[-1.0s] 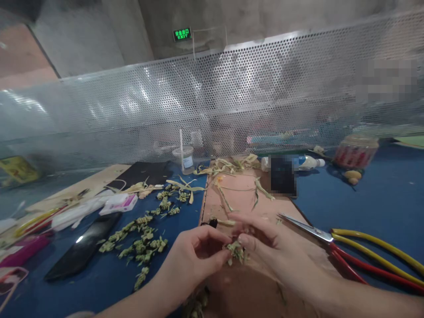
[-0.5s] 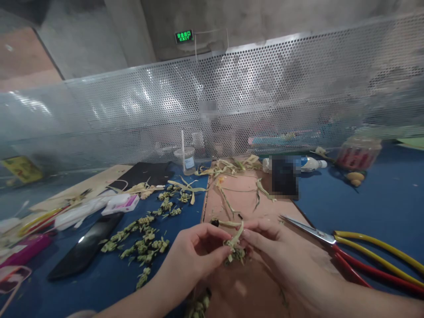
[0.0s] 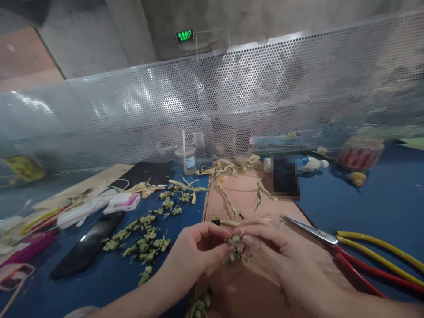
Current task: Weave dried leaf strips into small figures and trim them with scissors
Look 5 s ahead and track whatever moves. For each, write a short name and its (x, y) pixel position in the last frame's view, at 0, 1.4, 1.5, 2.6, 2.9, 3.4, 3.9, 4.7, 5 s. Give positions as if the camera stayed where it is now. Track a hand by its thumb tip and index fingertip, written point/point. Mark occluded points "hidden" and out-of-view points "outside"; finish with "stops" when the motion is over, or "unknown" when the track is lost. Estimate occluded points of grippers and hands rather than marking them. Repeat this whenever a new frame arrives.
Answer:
small woven leaf figure with loose ends: (235, 249) (234, 260) (233, 260) (235, 265) (235, 262) (234, 264) (234, 262) (235, 257) (237, 255)
left hand: (234, 248)/(232, 241) (235, 268)/(237, 261) (235, 269)/(238, 262) (236, 273)/(239, 271) (238, 274)/(240, 271) (238, 275)/(239, 272) (235, 274)/(241, 268) (235, 266)/(238, 260) (236, 260)/(236, 254)
right hand: (244, 238)/(233, 239) (246, 265)/(245, 275) (246, 269)/(245, 277) (257, 271)/(245, 279) (256, 271)/(245, 279) (253, 271)/(241, 278) (251, 265)/(240, 272) (245, 254)/(244, 257) (241, 244)/(238, 250)

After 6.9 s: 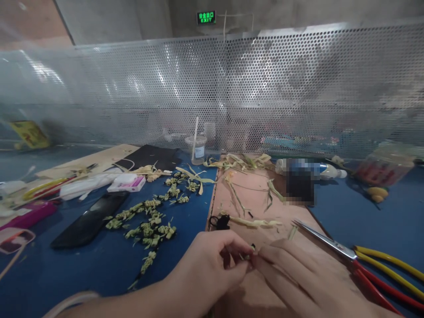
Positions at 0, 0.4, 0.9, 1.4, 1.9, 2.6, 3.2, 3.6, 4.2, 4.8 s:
small woven leaf figure with loose ends: (252, 253) (252, 253) (250, 253) (248, 255) (249, 254) (251, 254) (250, 263) (248, 253) (246, 244) (248, 242)
left hand: (249, 264)/(254, 262) (248, 266)/(254, 262) (247, 267)/(253, 261) (248, 269)/(254, 262) (247, 268)/(254, 264) (249, 265)/(252, 261) (249, 270)/(256, 268) (249, 256)/(248, 251) (249, 246)/(242, 239) (245, 240)/(247, 235)
right hand: (288, 293)/(253, 267) (282, 287)/(254, 264) (277, 285)/(250, 269) (268, 261)/(260, 267) (275, 275)/(252, 272) (260, 257)/(254, 224) (260, 269)/(245, 234) (256, 256)/(253, 242) (254, 253)/(259, 251) (258, 241)/(257, 244)

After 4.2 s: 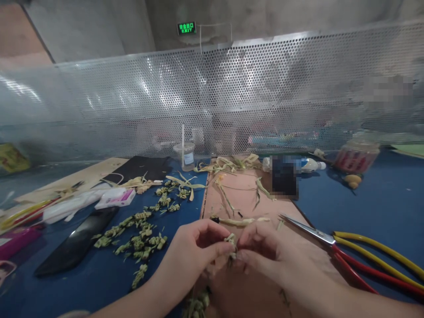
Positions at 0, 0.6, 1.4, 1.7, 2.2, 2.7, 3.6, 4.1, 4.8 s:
small woven leaf figure with loose ends: (232, 245) (234, 243) (236, 247) (235, 248) (234, 246) (233, 245) (212, 213) (224, 230) (234, 245)
short straight pale green leaf strip: (280, 225) (280, 225) (280, 225) (280, 225) (280, 225) (280, 225) (280, 225) (274, 241) (268, 228)
left hand: (234, 246)/(229, 240) (231, 241)/(234, 236) (235, 249)/(232, 234) (234, 245)/(235, 235) (233, 239)/(231, 232) (236, 248)/(234, 237) (210, 208)/(211, 205) (223, 226)/(223, 226) (227, 239)/(229, 240)
right hand: (239, 252)/(244, 250) (243, 240)/(242, 243) (242, 241)/(246, 247) (243, 242)/(241, 245) (246, 246)/(248, 247) (239, 247)/(238, 253) (255, 198)/(249, 205) (285, 235)/(282, 241) outside

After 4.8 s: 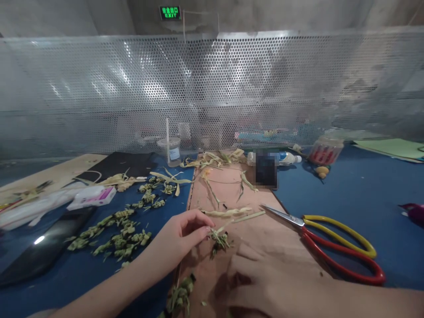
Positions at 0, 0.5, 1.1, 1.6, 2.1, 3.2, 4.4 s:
small woven leaf figure with loose ends: (217, 235) (218, 236) (218, 243) (220, 247) (226, 270) (225, 271) (231, 278)
left hand: (210, 229)/(212, 230) (210, 232)/(213, 233) (212, 238)/(216, 241) (215, 244)/(219, 248) (226, 249)/(231, 262) (226, 252)/(226, 269) (229, 256)/(230, 274)
right hand: outside/(223, 311) (236, 315)/(230, 317) (240, 293)/(239, 303) (239, 266)/(232, 274) (239, 248)/(233, 254) (235, 246)/(231, 253) (241, 252)/(234, 257)

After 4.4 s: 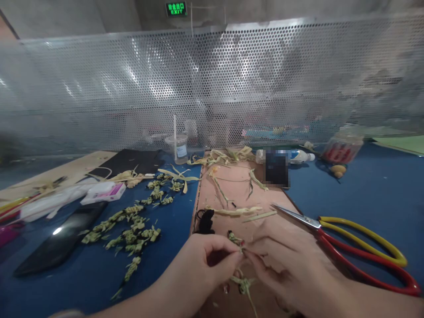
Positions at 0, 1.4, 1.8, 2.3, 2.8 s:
small woven leaf figure with loose ends: (244, 280) (244, 285) (245, 286) (243, 282) (241, 265)
left hand: (241, 256)/(242, 275) (243, 261)/(251, 280) (245, 259)/(253, 282) (240, 258)/(249, 272) (236, 251)/(245, 250)
right hand: (254, 253)/(247, 258) (251, 253)/(247, 263) (250, 251)/(246, 259) (251, 252)/(249, 260) (252, 245)/(260, 254)

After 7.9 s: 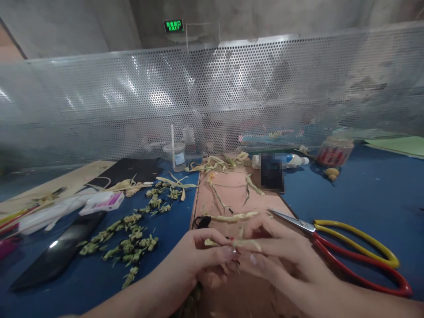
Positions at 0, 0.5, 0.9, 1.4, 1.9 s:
small woven leaf figure with loose ends: (235, 247) (234, 263) (233, 269) (229, 263) (231, 257)
left hand: (237, 251)/(232, 258) (236, 266)/(239, 271) (232, 271)/(242, 276) (243, 270)/(240, 277) (233, 261)/(234, 273)
right hand: (256, 255)/(238, 261) (242, 238)/(248, 274) (241, 270)/(250, 284) (262, 285)/(253, 285) (254, 233)/(247, 252)

